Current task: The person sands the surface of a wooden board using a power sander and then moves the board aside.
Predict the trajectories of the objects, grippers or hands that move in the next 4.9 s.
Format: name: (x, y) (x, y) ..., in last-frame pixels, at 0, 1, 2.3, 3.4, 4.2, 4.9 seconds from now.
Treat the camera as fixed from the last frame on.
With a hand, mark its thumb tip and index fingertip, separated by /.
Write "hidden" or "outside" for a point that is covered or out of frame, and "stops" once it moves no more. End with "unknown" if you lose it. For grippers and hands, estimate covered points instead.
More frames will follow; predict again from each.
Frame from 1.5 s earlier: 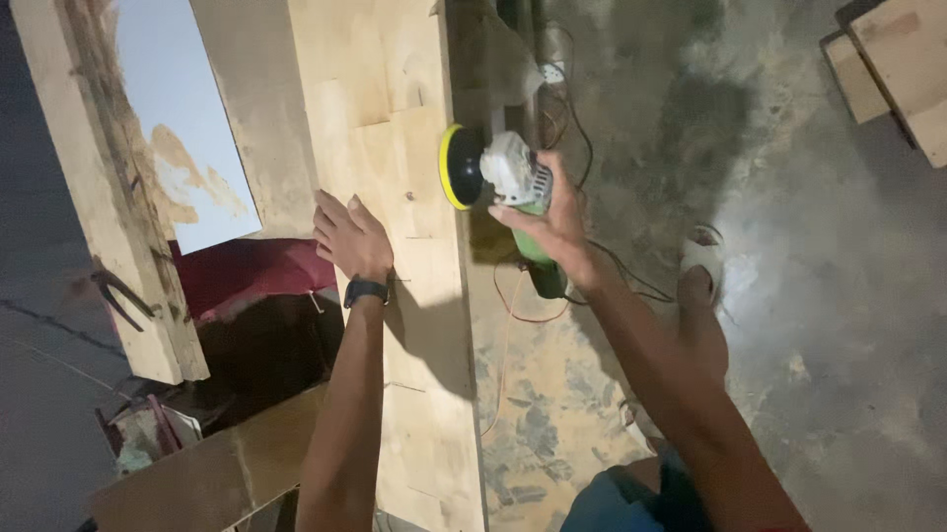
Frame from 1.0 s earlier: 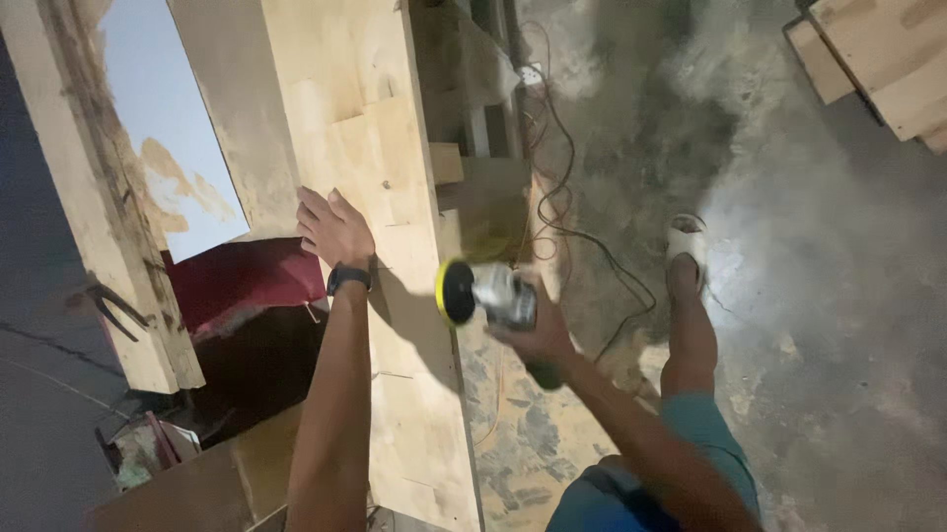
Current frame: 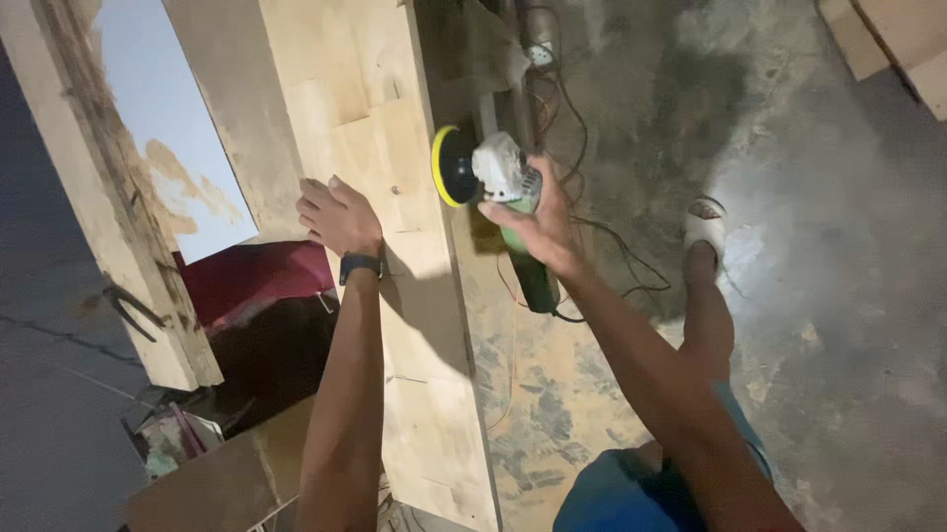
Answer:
green power sander with yellow disc: (503, 180) (519, 315) (476, 7) (499, 204) outside (511, 280)
left hand: (327, 181)/(302, 182) (327, 181)/(303, 183) (326, 174)/(302, 178) (318, 163)/(294, 169) (314, 155)/(293, 162) (322, 158)/(294, 164)
right hand: (476, 211)/(523, 160) (492, 339)/(530, 290) (449, 31)/outside (478, 233)/(516, 181) (442, 9)/outside (494, 312)/(522, 258)

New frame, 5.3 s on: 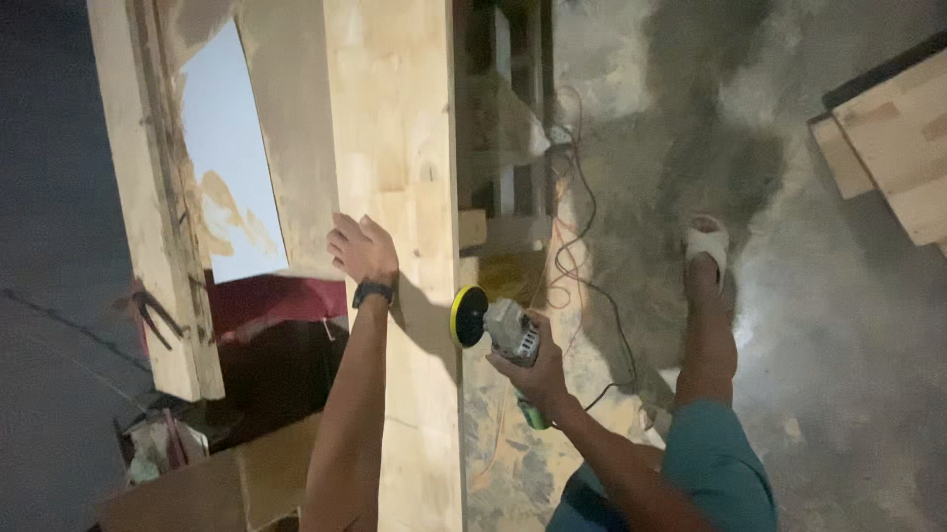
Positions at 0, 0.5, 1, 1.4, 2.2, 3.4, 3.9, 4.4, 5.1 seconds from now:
green power sander with yellow disc: (511, 334) (511, 201) (513, 81) outside (506, 145) outside outside (501, 22) (512, 20)
left hand: (362, 217)/(337, 215) (356, 131)/(332, 140) (351, 66)/(335, 86) (352, 64)/(335, 81) (347, 67)/(332, 85) outside/(327, 7) stops
right hand: (486, 358)/(522, 318) (489, 224)/(528, 189) (490, 105)/(529, 74) (489, 17)/outside (479, 164)/(527, 135) outside outside (476, 40)/(523, 15) (488, 37)/(533, 9)

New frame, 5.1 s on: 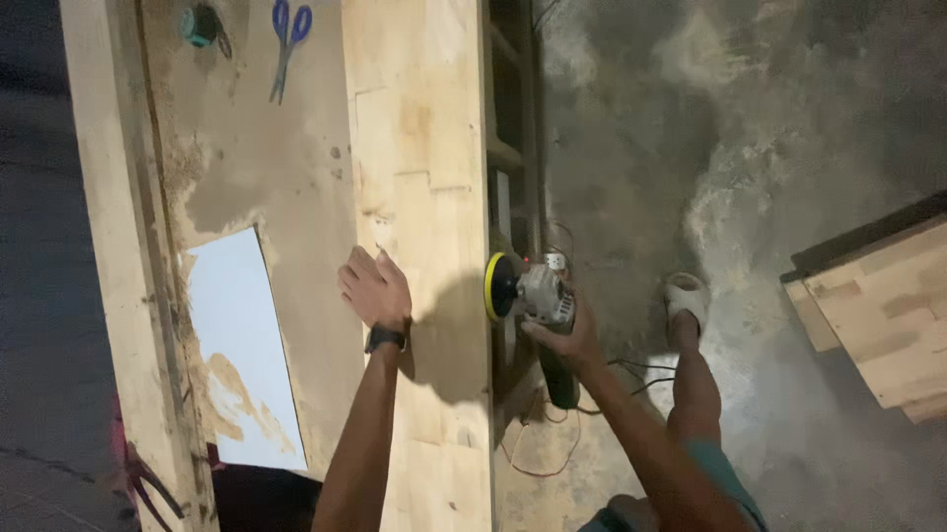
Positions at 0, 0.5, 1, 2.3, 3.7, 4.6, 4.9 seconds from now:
green power sander with yellow disc: (543, 300) (543, 180) (535, 94) (538, 222) (530, 85) (537, 114) (535, 16)
left hand: (379, 256)/(356, 254) (381, 254)/(362, 260) (378, 250)/(362, 254) (361, 169)/(343, 175) (366, 114)/(345, 128) (370, 37)/(342, 52) (369, 21)/(340, 41)
right hand: (524, 326)/(560, 281) (526, 203)/(559, 170) (515, 119)/(543, 86) (515, 244)/(551, 206) (510, 108)/(540, 78) (513, 124)/(551, 102) (513, 30)/(550, 9)

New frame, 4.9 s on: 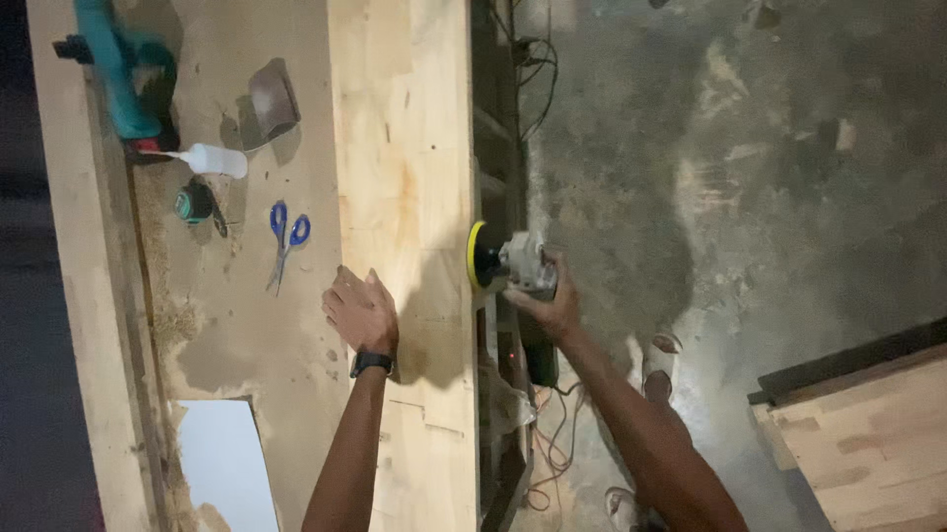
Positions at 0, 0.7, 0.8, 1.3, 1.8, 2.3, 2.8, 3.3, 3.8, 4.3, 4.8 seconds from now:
green power sander with yellow disc: (527, 270) (524, 142) (522, 152) (521, 272) (523, 303) (525, 180) (527, 69) (519, 81) (522, 241) (522, 188) (522, 63)
left hand: (368, 274)/(339, 274) (371, 266)/(342, 267) (369, 267)/(341, 267) (366, 269)/(339, 268) (366, 258)/(340, 256) (362, 160)/(333, 164) (360, 149)/(337, 162) stops
right hand: (506, 294)/(540, 253) (504, 158)/(548, 128) (500, 173)/(539, 142) (506, 301)/(537, 256) (506, 323)/(536, 283) (507, 202)/(539, 168) (505, 88)/(545, 55) (500, 99)/(540, 70) (501, 264)/(532, 225) (507, 208)/(543, 172) (498, 83)/(540, 57)

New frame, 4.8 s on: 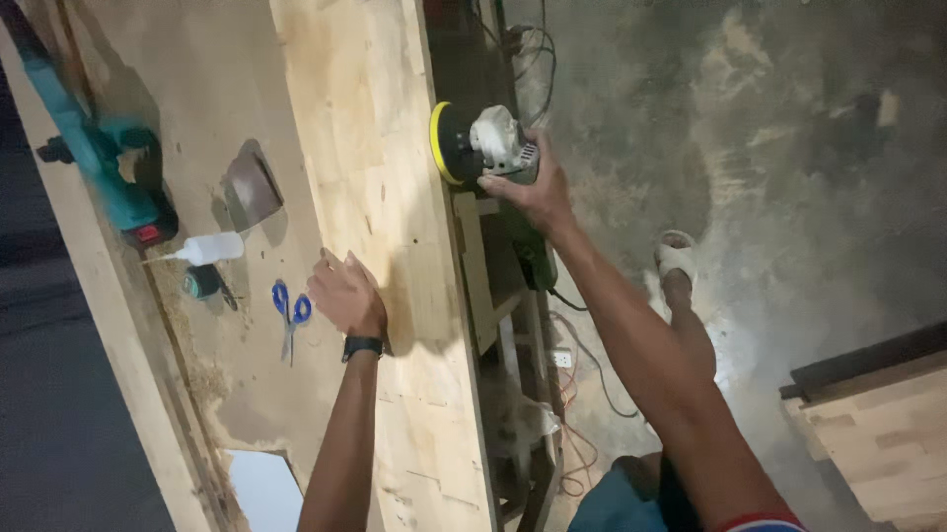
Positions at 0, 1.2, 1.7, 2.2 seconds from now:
green power sander with yellow disc: (500, 154) (515, 265) (503, 126) (494, 87)
right hand: (476, 186)/(521, 137) (498, 297)/(532, 243) (478, 157)/(514, 109) (466, 116)/(509, 72)

